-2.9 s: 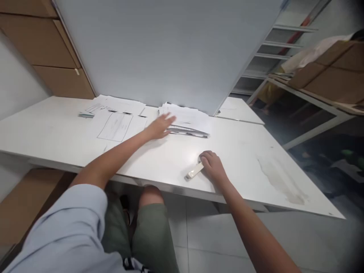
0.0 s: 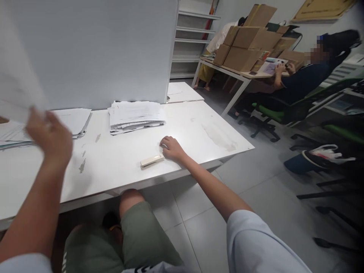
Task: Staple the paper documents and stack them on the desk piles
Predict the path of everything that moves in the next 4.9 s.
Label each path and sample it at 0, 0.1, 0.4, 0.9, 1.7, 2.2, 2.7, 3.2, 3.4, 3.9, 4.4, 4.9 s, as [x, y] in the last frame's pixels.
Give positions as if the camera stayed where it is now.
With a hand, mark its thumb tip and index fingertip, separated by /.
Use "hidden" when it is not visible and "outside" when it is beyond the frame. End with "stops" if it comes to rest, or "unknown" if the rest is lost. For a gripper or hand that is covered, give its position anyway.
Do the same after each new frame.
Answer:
cream stapler: [152, 161] [152, 161] [152, 161] [152, 161] [155, 162] [157, 159] [155, 159] [159, 158] [160, 157] [152, 161] stops
large form with rectangular border: hidden [49, 59] [134, 110] [136, 113] [136, 113] [136, 113] [136, 113] [136, 113] [136, 113] [136, 113] [136, 113] hidden
document with dense printed text: hidden hidden hidden hidden [110, 175] [121, 179] [127, 174] [131, 174] [131, 174] [132, 176] [51, 112] [139, 112]

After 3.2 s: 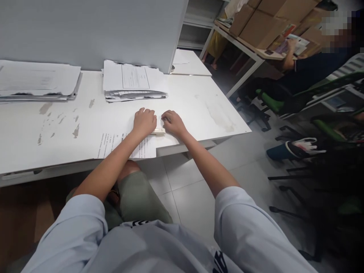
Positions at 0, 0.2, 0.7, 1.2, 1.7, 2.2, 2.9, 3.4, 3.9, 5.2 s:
document with dense printed text: [126, 144] [126, 144] [127, 146] [14, 50] [136, 75] stops
faintly printed document: hidden hidden hidden hidden hidden hidden hidden [59, 106] [77, 130] [120, 141]
document with short text columns: hidden hidden hidden hidden hidden hidden hidden [24, 84] [53, 93] [53, 93]
left hand: [154, 115]/[155, 113] [150, 119]/[155, 117] [131, 154]/[134, 135] [98, 124]/[100, 102] [140, 95]/[137, 76] [52, 97]/[47, 94] [51, 104]/[56, 99] [75, 107]/[70, 113] [91, 136]/[90, 137] [146, 146]/[144, 126]

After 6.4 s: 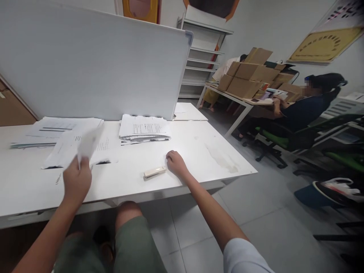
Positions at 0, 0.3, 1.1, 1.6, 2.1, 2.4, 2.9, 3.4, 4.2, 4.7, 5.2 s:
faintly printed document: [90, 143] [140, 116] [147, 129] stops
document with short text columns: [85, 144] [85, 144] [71, 165] [61, 184] [89, 185] [93, 193] [122, 189] [122, 188] [127, 184] [133, 186] [126, 189]
large blank-looking sheet with dark edge marks: [71, 157] [71, 157] [71, 177] [63, 190] [79, 187] [81, 180] stops
left hand: [86, 156]/[88, 149] [146, 119]/[147, 117] [77, 187]/[78, 179] [82, 194]/[77, 181] [95, 185]/[97, 179] [101, 193]/[102, 186] [141, 198]/[133, 186] [138, 202]/[133, 186] [160, 207]/[161, 189] [162, 188]/[155, 171] [154, 204]/[155, 183]
right hand: [170, 159]/[167, 160] [171, 159]/[168, 160] [173, 157]/[172, 160] [174, 159]/[172, 161] stops

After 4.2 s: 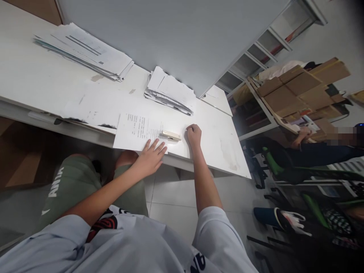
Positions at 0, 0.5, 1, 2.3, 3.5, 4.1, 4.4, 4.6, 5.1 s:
document with short text columns: [140, 130] [143, 135] [141, 132] [178, 80] [178, 85] stops
large blank-looking sheet with dark edge marks: [96, 108] [96, 108] [96, 108] hidden [109, 121] [117, 122] [116, 115] [118, 120] [138, 134]
left hand: [162, 161]/[167, 149] [170, 148]/[169, 132] [160, 156]/[169, 140] [172, 88]/[175, 90] [113, 146]/[121, 130] [122, 145]/[132, 131] [110, 131]/[122, 125] [117, 135]/[130, 132] [146, 154]/[153, 143]

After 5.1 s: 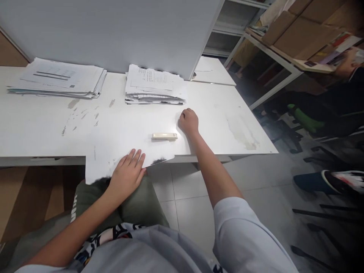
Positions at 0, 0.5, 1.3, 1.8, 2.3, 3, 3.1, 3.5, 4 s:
large blank-looking sheet with dark edge marks: [130, 149] [126, 143] [124, 138] [123, 137] [46, 101] [148, 80] [151, 82] stops
document with two dark stripes: [52, 75] [52, 75] [52, 75] [52, 75] [52, 75] [52, 75] [52, 75] [52, 75] [45, 84]
left hand: [142, 169]/[146, 154] [135, 156]/[143, 143] [164, 125]/[165, 117] [153, 136]/[153, 121] [28, 130]/[24, 112] [159, 94]/[158, 76] [151, 85]/[149, 68] [75, 88]/[63, 84] [65, 88]/[65, 91]

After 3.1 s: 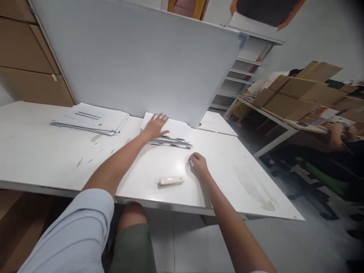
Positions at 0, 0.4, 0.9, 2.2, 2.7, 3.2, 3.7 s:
document with two dark stripes: [88, 115] [88, 115] [86, 119] [109, 157] [131, 185] [132, 186] [140, 190]
left hand: [167, 130]/[167, 118] [106, 125]/[99, 120] [99, 124]/[98, 126] [122, 164]/[124, 155] [157, 206]/[156, 187] [151, 205]/[158, 191] [163, 209]/[167, 197]

